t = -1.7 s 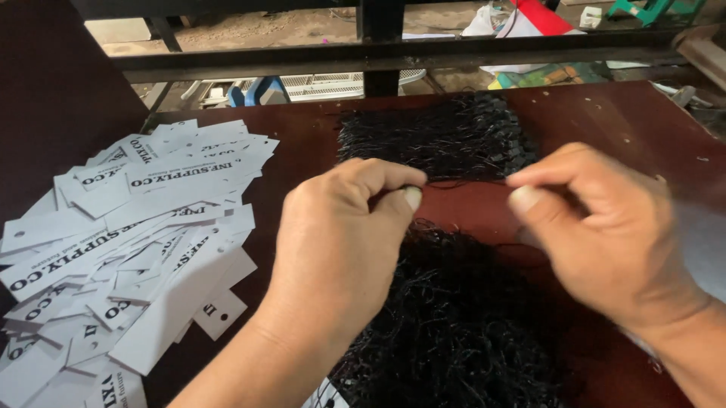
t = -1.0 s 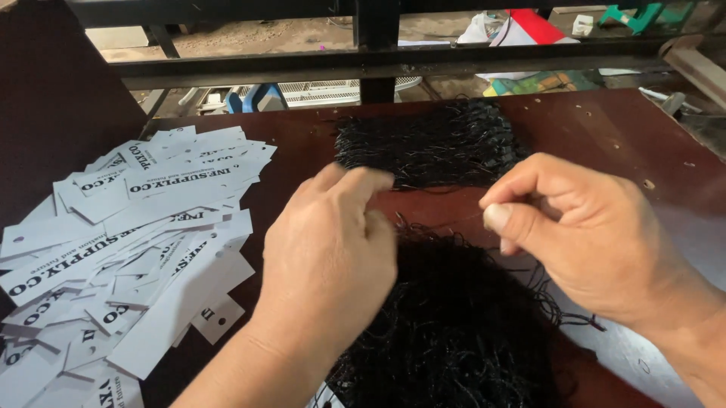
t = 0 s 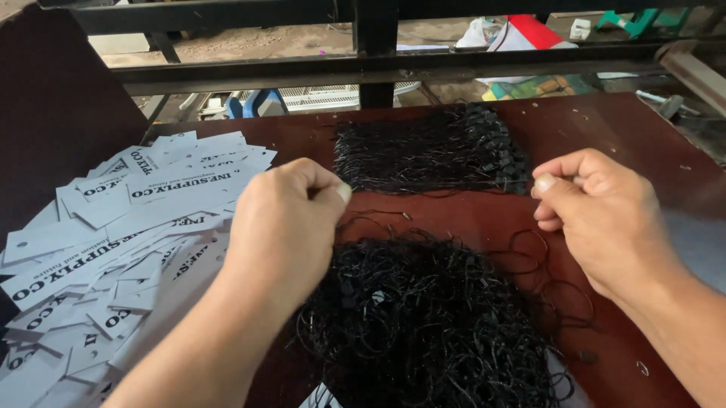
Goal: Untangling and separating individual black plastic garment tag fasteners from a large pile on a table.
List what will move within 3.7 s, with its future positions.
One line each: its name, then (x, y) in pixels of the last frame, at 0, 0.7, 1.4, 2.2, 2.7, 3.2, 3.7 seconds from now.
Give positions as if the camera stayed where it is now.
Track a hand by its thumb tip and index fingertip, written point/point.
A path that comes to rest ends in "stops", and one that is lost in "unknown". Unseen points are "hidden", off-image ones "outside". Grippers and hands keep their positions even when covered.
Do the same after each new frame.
black string tag fastener: (440, 190) (428, 175) (423, 174) hidden hidden hidden hidden
black string tag fastener: hidden hidden hidden hidden hidden (380, 221) (419, 214)
left hand: (340, 189)/(342, 210) (335, 172)/(336, 184) (312, 162)/(321, 160) (360, 232)/(373, 205) (375, 248)/(384, 248) (364, 204)/(373, 210) (425, 204)/(421, 191)
right hand: (543, 180)/(535, 179) (524, 155)/(516, 164) (537, 157)/(524, 160) (542, 158)/(529, 154) (542, 158)/(531, 154) (536, 153)/(525, 149) (421, 232)/(410, 208)

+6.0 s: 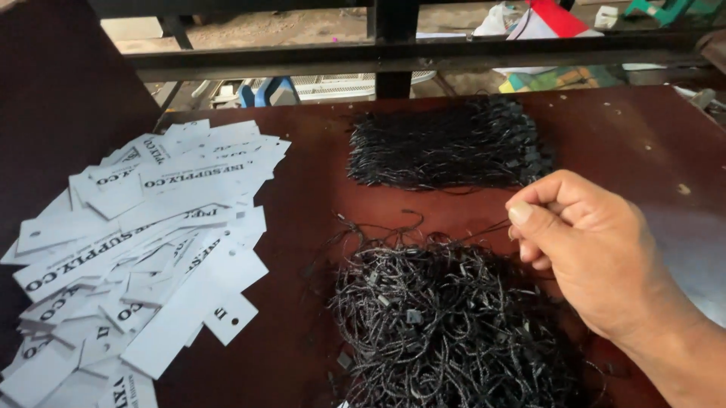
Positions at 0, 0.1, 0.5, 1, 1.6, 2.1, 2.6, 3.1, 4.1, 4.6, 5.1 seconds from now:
black string tag fastener: (476, 235) (477, 234) (479, 231) (475, 219) (496, 189) (449, 178) (444, 167) (444, 172) hidden hidden hidden
black string tag fastener: hidden hidden hidden hidden hidden hidden hidden hidden hidden (422, 238) (444, 249)
right hand: (516, 207)/(514, 218) (517, 207)/(516, 217) (521, 211)/(502, 199) (526, 201)/(519, 219) (583, 151)/(579, 161) (562, 167)/(551, 164) (540, 158)/(536, 160) (537, 158)/(534, 159) (570, 163)/(561, 160) (422, 247)/(417, 236) (474, 247)/(476, 242)

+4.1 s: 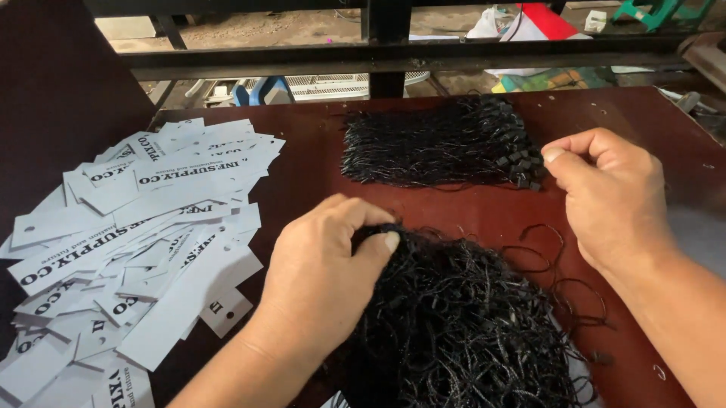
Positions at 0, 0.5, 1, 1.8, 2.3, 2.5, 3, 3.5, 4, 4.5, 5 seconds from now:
black string tag fastener: hidden (411, 230) (433, 241) (463, 182) (463, 183) (493, 195) (484, 209) (446, 185) (439, 164) (440, 164) hidden
left hand: (386, 236)/(395, 230) (413, 210)/(365, 260) (389, 237)/(363, 268) (389, 199)/(383, 224) (440, 206)/(428, 172) (480, 213)/(478, 223) (401, 235)/(399, 251) (346, 179)/(335, 210) (332, 167)/(336, 185) (344, 159)/(344, 173) (339, 150)/(337, 150)
right hand: (555, 157)/(546, 155) (412, 239)/(407, 227) (463, 238)/(465, 234) (547, 157)/(546, 154) (511, 191)/(508, 181) (508, 167)/(507, 158) (571, 155)/(572, 156) (551, 168)/(546, 171) (541, 151)/(539, 153) (542, 151)/(538, 152) (555, 149)/(544, 145)

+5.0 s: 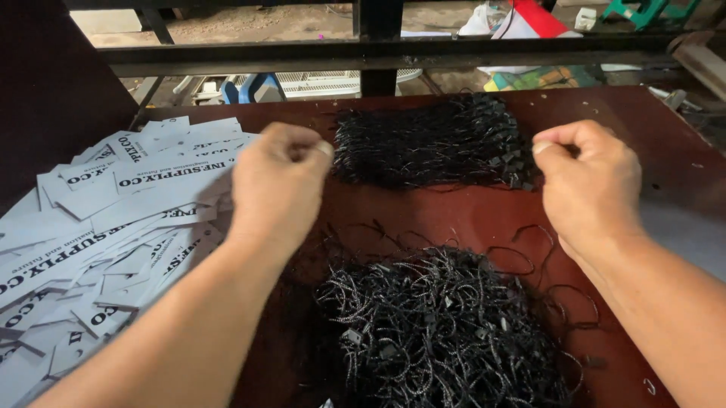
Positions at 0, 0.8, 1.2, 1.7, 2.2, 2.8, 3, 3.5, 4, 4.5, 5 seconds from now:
black string tag fastener: hidden hidden (443, 237) (430, 234) (446, 241) (441, 226) (447, 210) (463, 182) (476, 220) (512, 213) (467, 188)
left hand: (327, 150)/(325, 151) (405, 258)/(403, 248) (429, 235)/(424, 225) (432, 241)/(433, 228) (434, 244)/(437, 254) (425, 234)/(426, 241) (394, 227)/(398, 241) (403, 220)/(399, 232) (360, 284)/(391, 225) (354, 287)/(347, 286) (457, 226)/(469, 210)
right hand: (546, 148)/(535, 144) (447, 263)/(432, 247) (455, 250)/(455, 242) (443, 253)/(443, 246) (457, 249)/(445, 205) (451, 224)/(445, 226) (491, 194)/(492, 213) (542, 154)/(541, 150) (587, 150)/(583, 159) (628, 150)/(627, 148) (490, 173)/(491, 171)

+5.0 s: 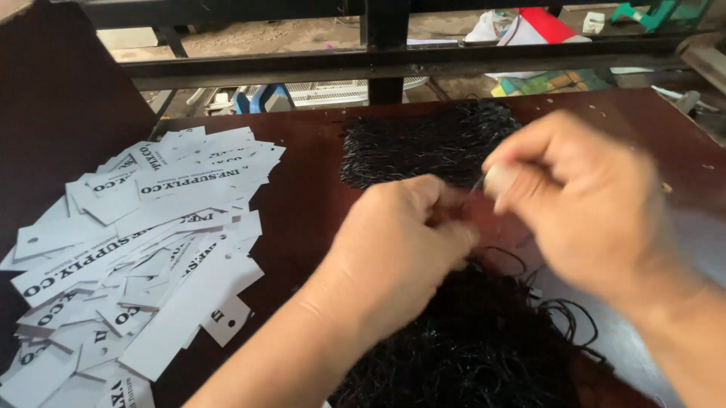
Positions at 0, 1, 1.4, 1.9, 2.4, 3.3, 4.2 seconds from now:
black string tag fastener: (474, 190) (438, 166) (438, 167) hidden hidden hidden hidden
left hand: (465, 227)/(476, 211) (345, 166)/(348, 176) (344, 164)/(343, 165) (372, 247)/(354, 253) (364, 249)/(362, 263) (334, 247)/(330, 251) (352, 235)/(342, 252)
right hand: (496, 176)/(498, 175) (532, 151)/(527, 148) (539, 149)/(530, 144) (553, 149)/(548, 141) stops

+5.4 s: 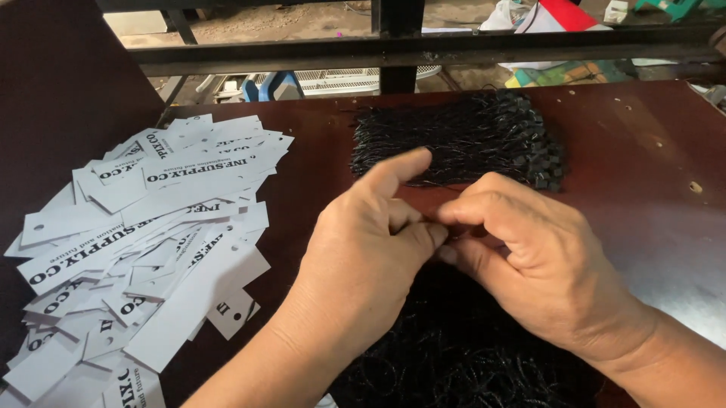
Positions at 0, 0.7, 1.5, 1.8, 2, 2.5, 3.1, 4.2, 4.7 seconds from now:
black string tag fastener: (447, 231) (464, 207) (460, 211) (461, 212) (461, 212) (461, 210) (460, 212) (487, 184) (498, 196)
tangled pile of black fasteners: (461, 331) (461, 331) (461, 331) (461, 331) (461, 331) (461, 331) (456, 318) (429, 286) (432, 287)
white paper tag with black string: (327, 402) (327, 402) (250, 357) (233, 314) (243, 330) (223, 315) hidden hidden hidden
left hand: (433, 227)/(423, 153) (359, 352)/(376, 218) (262, 381)/(256, 294) (230, 323)/(234, 296) (238, 359)/(250, 311) (218, 335)/(223, 277) (435, 402)/(366, 295) (363, 279)/(381, 215) (451, 370)/(456, 287)
right hand: (441, 245)/(439, 221) (523, 176)/(515, 180) (509, 190)/(496, 185) (507, 190)/(490, 183) (506, 190)/(489, 186) (508, 190)/(493, 183) (502, 201)/(488, 189) (546, 160)/(538, 148) (541, 180)/(534, 171)

